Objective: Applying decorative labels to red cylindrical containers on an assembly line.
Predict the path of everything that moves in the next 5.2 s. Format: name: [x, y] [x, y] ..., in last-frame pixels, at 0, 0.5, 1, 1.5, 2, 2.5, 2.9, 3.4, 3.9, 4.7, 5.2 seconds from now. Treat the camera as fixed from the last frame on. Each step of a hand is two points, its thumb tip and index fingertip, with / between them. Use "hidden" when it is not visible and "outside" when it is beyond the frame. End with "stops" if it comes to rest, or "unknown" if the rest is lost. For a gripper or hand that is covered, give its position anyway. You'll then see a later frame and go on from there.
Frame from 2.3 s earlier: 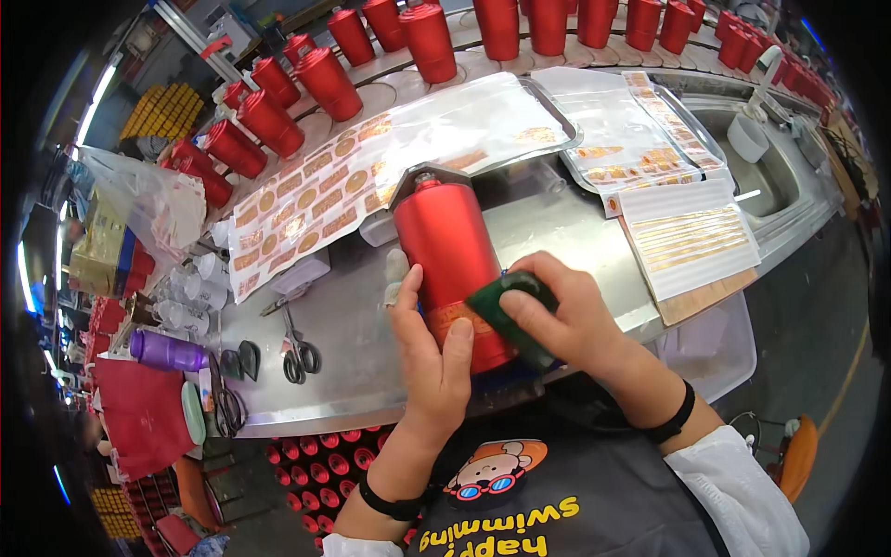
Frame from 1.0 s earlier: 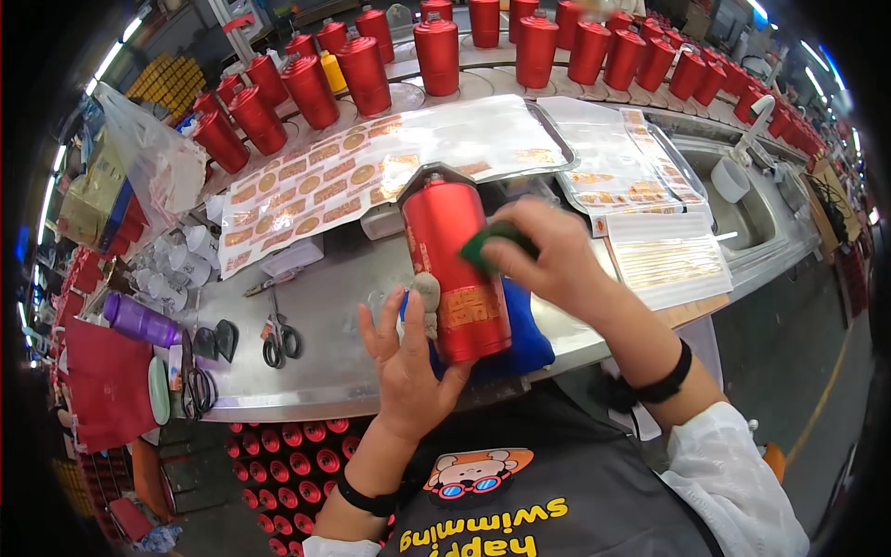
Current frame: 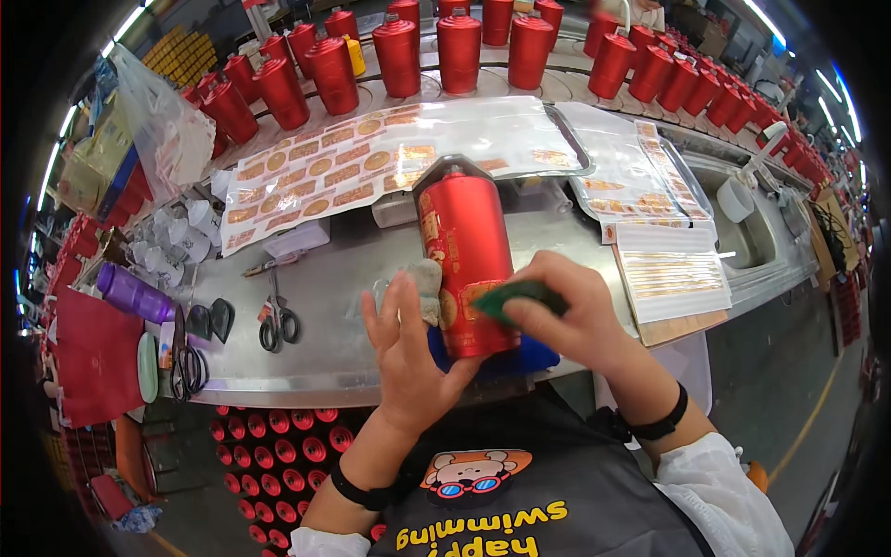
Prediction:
red bottle with gold decals: [468, 260] [467, 252] [470, 244] [476, 235] [467, 262] [467, 257] [468, 254] [466, 252] [472, 259] [474, 254] [463, 260]
green plastic scraper: [512, 298] [520, 299] [542, 294] [545, 278] [502, 223] [499, 301] [491, 299] [481, 291] [486, 367] [499, 340] hidden
left hand: [478, 346]/[413, 281] [470, 357]/[492, 333] [501, 388]/[507, 331] [491, 351]/[465, 245] [474, 352]/[413, 282] [481, 352]/[407, 276] [486, 352]/[412, 272] [492, 351]/[430, 273] [491, 352]/[429, 268] [491, 353]/[433, 274] [476, 347]/[414, 275]
right hand: [511, 313]/[508, 294] [519, 284]/[519, 278] [548, 275]/[541, 275] [535, 291]/[546, 268] [500, 235]/[507, 215] [498, 317]/[496, 292] [492, 302]/[490, 278] [482, 297]/[482, 273] [506, 376]/[496, 359] [504, 349]/[508, 333] [666, 248]/[655, 226]

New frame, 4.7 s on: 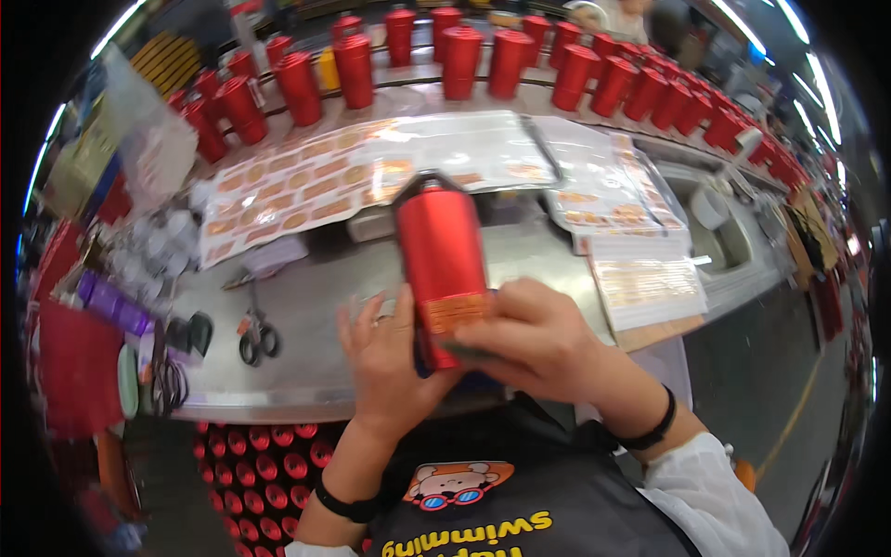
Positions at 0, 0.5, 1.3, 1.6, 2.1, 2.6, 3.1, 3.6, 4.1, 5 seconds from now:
thin gold decal strip: hidden hidden [608, 232] [618, 222] [467, 369] [459, 358] stops
left hand: [465, 364]/[405, 289] [450, 360]/[386, 290] [445, 360]/[379, 291] [449, 360]/[385, 293] [471, 383]/[440, 343] [427, 354]/[411, 349] [444, 352]/[409, 328] [441, 351]/[403, 320] [451, 349]/[404, 315] [437, 350]/[398, 312]
right hand: [477, 360]/[479, 343] [637, 253]/[624, 232] [619, 229]/[617, 224] [625, 229]/[627, 226] [496, 361]/[503, 351] [484, 349]/[497, 341] stops

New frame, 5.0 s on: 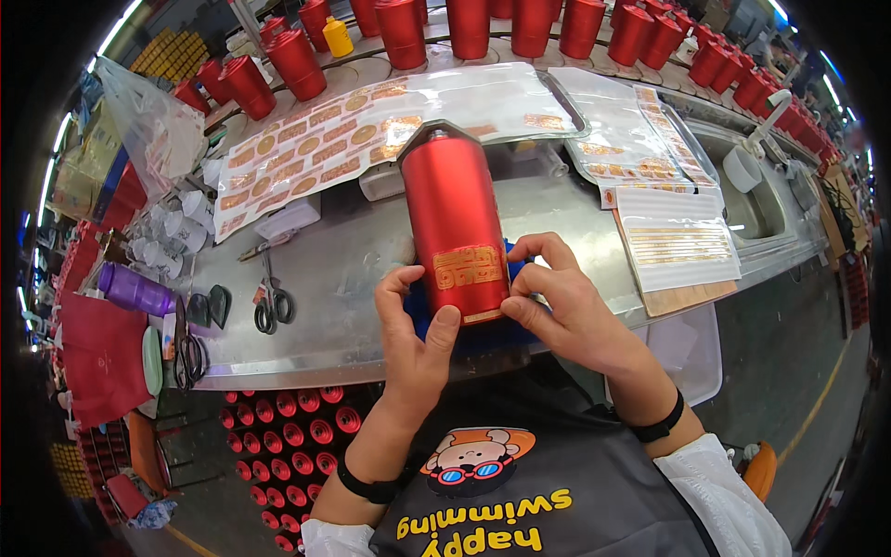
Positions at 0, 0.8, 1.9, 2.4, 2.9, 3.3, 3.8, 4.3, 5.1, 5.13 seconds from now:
thin gold decal strip: [482, 316] [502, 313] stops
left hand: [453, 309]/[414, 269] [466, 345]/[485, 341] [465, 335]/[485, 340] [460, 336]/[481, 347] [462, 348]/[481, 347] [463, 349]/[478, 347] [464, 354]/[482, 353] [472, 346]/[488, 344] [461, 336]/[479, 342] [460, 337]/[478, 344]
right hand: [504, 309]/[518, 302] [515, 325]/[531, 313] [530, 318]/[541, 306] [530, 313]/[542, 304] [530, 312]/[543, 307] [529, 312]/[544, 305] stops

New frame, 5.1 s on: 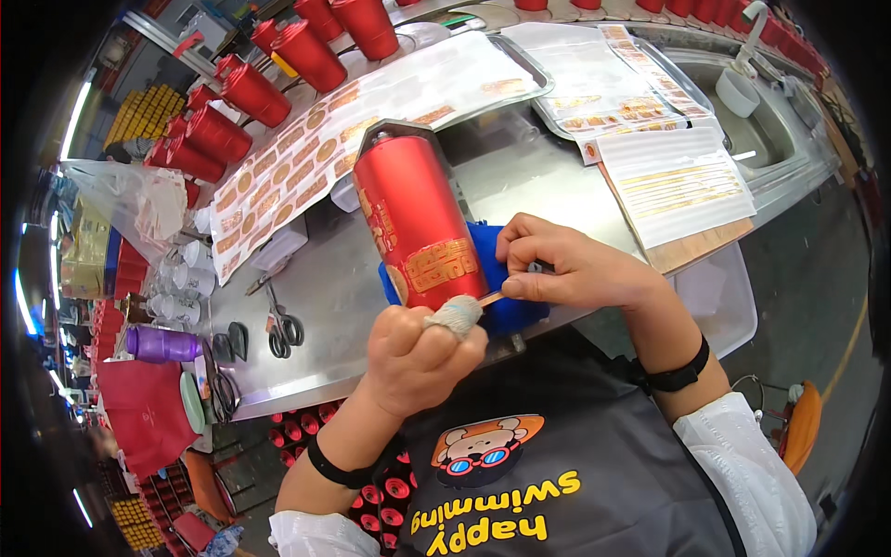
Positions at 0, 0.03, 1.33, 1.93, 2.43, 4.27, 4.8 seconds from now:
thin gold decal strip: [490, 299] [492, 299] [489, 300] hidden hidden hidden [458, 314]
left hand: [452, 332]/[467, 338] [452, 334]/[467, 340] [461, 340]/[472, 340] [465, 340]/[475, 341] [461, 337]/[474, 341] [464, 330]/[477, 336] [461, 321]/[405, 269]
right hand: [508, 296]/[528, 286] [508, 296]/[528, 286] [503, 302]/[522, 290] [499, 302]/[517, 290] [497, 302]/[516, 289] [501, 301]/[513, 282] [491, 317]/[503, 286]

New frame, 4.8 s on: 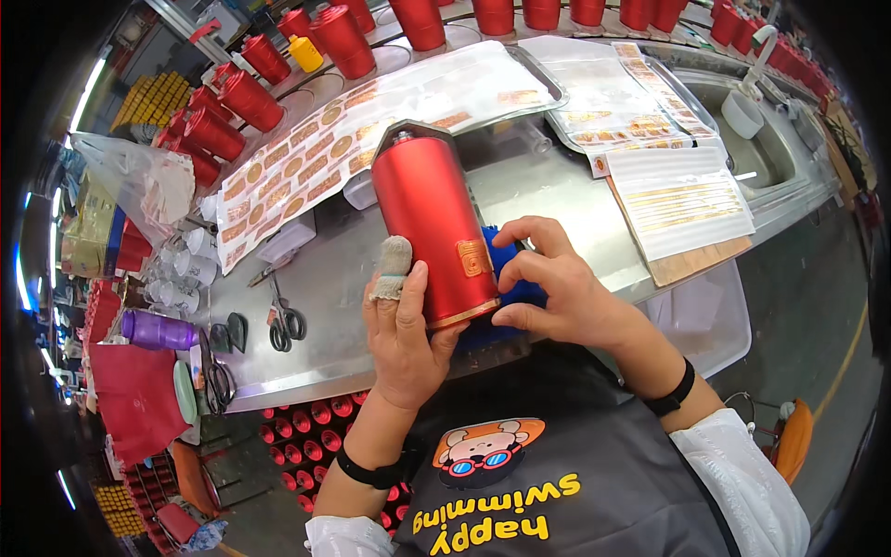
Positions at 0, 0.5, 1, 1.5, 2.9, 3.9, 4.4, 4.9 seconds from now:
left hand: [469, 322]/[419, 267] [468, 311]/[420, 257] [464, 305]/[403, 248] stops
right hand: [499, 320]/[513, 290] [498, 313]/[505, 281] [500, 308]/[503, 278] [523, 305]/[493, 275] stops

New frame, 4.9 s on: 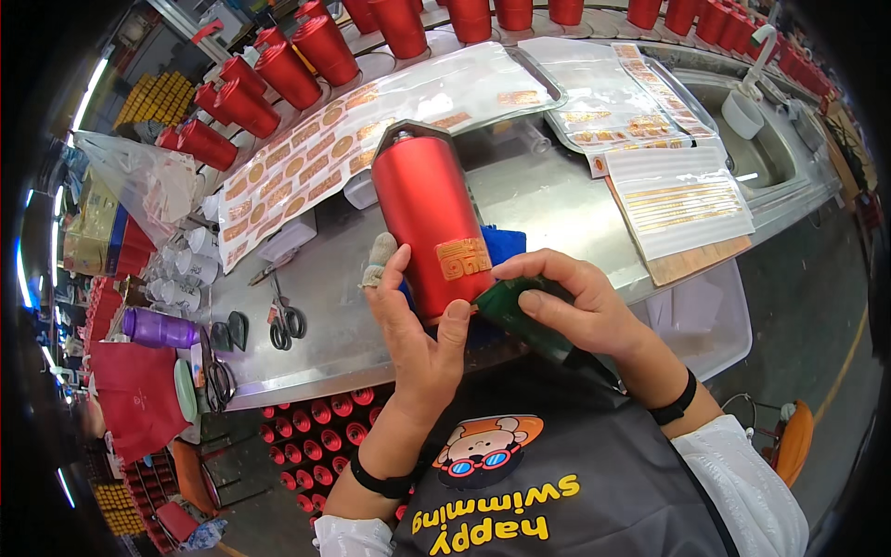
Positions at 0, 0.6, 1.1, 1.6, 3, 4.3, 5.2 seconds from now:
left hand: [464, 300]/[401, 249] [443, 306]/[394, 260] [454, 302]/[402, 251] [460, 301]/[405, 248] [463, 301]/[424, 267] [426, 348]/[435, 344] [467, 317]/[439, 279]
right hand: [523, 305]/[496, 278] [529, 300]/[502, 273] [531, 299]/[504, 271] [528, 303]/[501, 272] [536, 294]/[513, 263] [519, 305]/[512, 281] [528, 316]/[526, 294]

